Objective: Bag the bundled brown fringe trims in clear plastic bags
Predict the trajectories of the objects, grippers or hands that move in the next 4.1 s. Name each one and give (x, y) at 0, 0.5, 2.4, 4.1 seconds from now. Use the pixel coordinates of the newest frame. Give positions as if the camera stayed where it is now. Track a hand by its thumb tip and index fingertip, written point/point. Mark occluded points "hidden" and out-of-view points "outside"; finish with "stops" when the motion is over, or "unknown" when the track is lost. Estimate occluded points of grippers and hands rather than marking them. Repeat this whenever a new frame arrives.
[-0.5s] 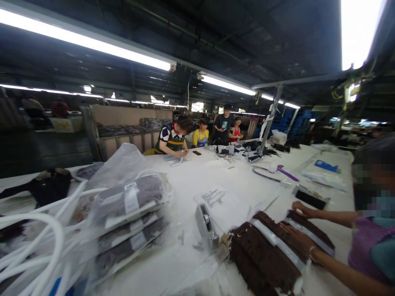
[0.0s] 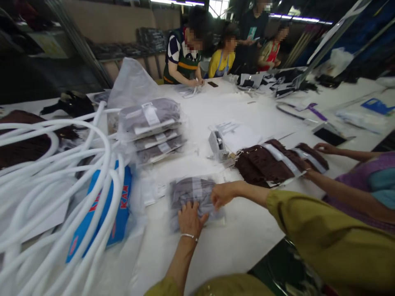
right hand: (218, 206)/(217, 201) (198, 206)/(202, 200) (177, 217)/(173, 220) unknown

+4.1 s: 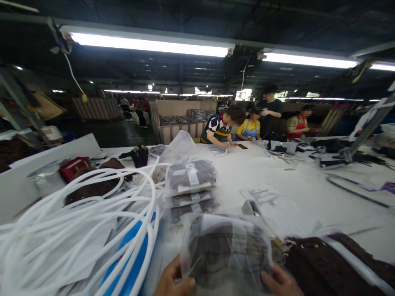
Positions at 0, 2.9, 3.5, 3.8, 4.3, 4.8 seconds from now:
brown fringe bundle with white band: (343, 267) (362, 288) outside outside outside outside

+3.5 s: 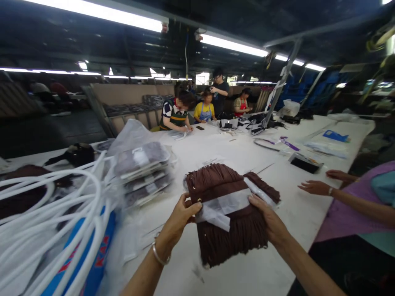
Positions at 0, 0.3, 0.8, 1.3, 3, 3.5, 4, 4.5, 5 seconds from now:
brown fringe bundle with white band: (225, 211) (171, 270) (170, 270) (171, 268) (181, 273) hidden hidden hidden hidden
small brown cardboard tag: hidden hidden hidden outside (202, 276) hidden hidden hidden hidden
left hand: (201, 201)/(197, 194) (156, 273)/(154, 264) (156, 264)/(155, 252) (167, 283)/(165, 282) (160, 292)/(157, 274) unknown
right hand: (248, 196)/(242, 190) (198, 223)/(191, 216) (194, 232)/(190, 226) (209, 293)/(206, 286) (199, 286)/outside unknown

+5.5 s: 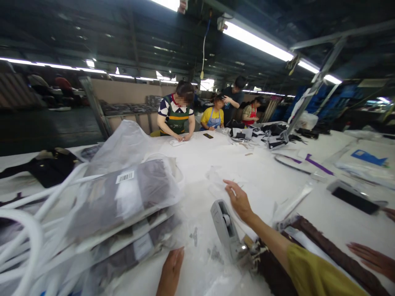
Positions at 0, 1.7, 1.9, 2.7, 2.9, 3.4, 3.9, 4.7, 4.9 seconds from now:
clear plastic bag with barcode: (231, 197) outside outside outside outside outside outside outside outside

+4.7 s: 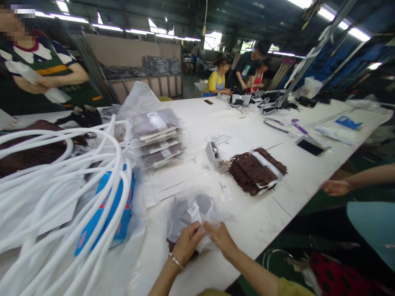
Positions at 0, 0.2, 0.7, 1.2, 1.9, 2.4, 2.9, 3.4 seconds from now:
clear plastic bag with barcode: (196, 215) (194, 210) (191, 218) (188, 219) (201, 216) (190, 217) (180, 149) (187, 180)
left hand: (203, 228)/(201, 232) (178, 209)/(179, 215) (181, 223)/(186, 220) (178, 244)/(178, 225) (186, 243)/(190, 225) (146, 240)/(152, 228) (145, 154)/(144, 148) (172, 188)/(173, 191)

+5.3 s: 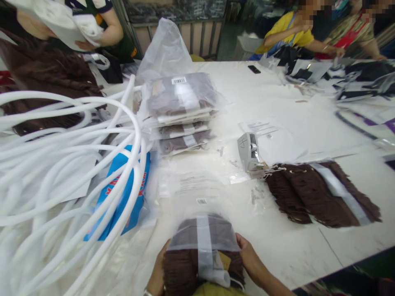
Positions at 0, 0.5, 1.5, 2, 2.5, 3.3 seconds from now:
brown fringe bundle with white band: (202, 255) (207, 255) (198, 251) (194, 224) (196, 217) (200, 207)
clear plastic bag with barcode: (201, 212) (204, 215) (198, 229) (192, 209) (197, 211) (200, 203)
small brown cardboard tag: (224, 261) (229, 263) (218, 246) (211, 216) (213, 216) (213, 201)
left hand: (176, 246)/(176, 243) (171, 254)/(173, 255) (163, 262)/(165, 261) (208, 262)/(214, 243) (183, 260)/(194, 250) (172, 228)/(174, 230)
right hand: (225, 245)/(224, 239) (231, 250)/(228, 245) (239, 264)/(244, 269) (229, 229)/(226, 231) (223, 260)/(229, 267) (198, 219)/(196, 219)

